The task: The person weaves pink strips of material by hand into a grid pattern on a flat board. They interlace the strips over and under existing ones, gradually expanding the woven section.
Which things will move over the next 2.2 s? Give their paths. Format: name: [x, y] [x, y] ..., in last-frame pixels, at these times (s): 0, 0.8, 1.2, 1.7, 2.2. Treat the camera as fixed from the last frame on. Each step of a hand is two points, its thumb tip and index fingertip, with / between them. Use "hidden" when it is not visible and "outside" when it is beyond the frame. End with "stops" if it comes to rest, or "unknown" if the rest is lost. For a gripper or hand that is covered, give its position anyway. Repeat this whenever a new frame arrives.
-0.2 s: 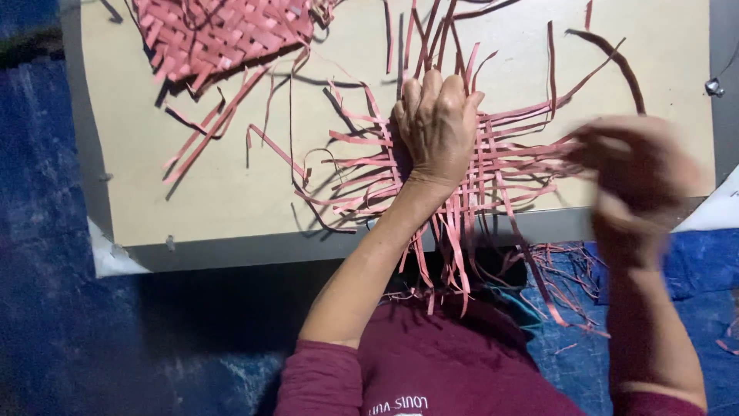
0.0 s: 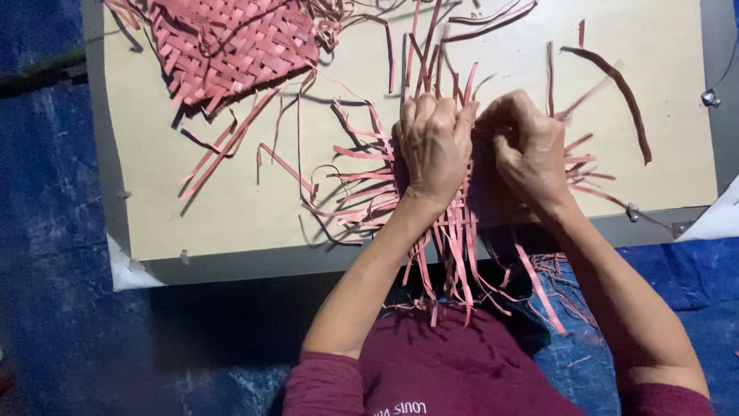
partly woven pink strip lattice: [453, 191] [447, 172] [440, 179] stops
left hand: [474, 105]/[454, 126] [408, 95]/[428, 82] [435, 93]/[437, 72] [439, 110]/[441, 110] [441, 136]/[449, 113]
right hand: [501, 127]/[486, 117] [454, 135]/[454, 122] [458, 127]/[457, 119] [460, 122]/[461, 121] [465, 126]/[461, 118]

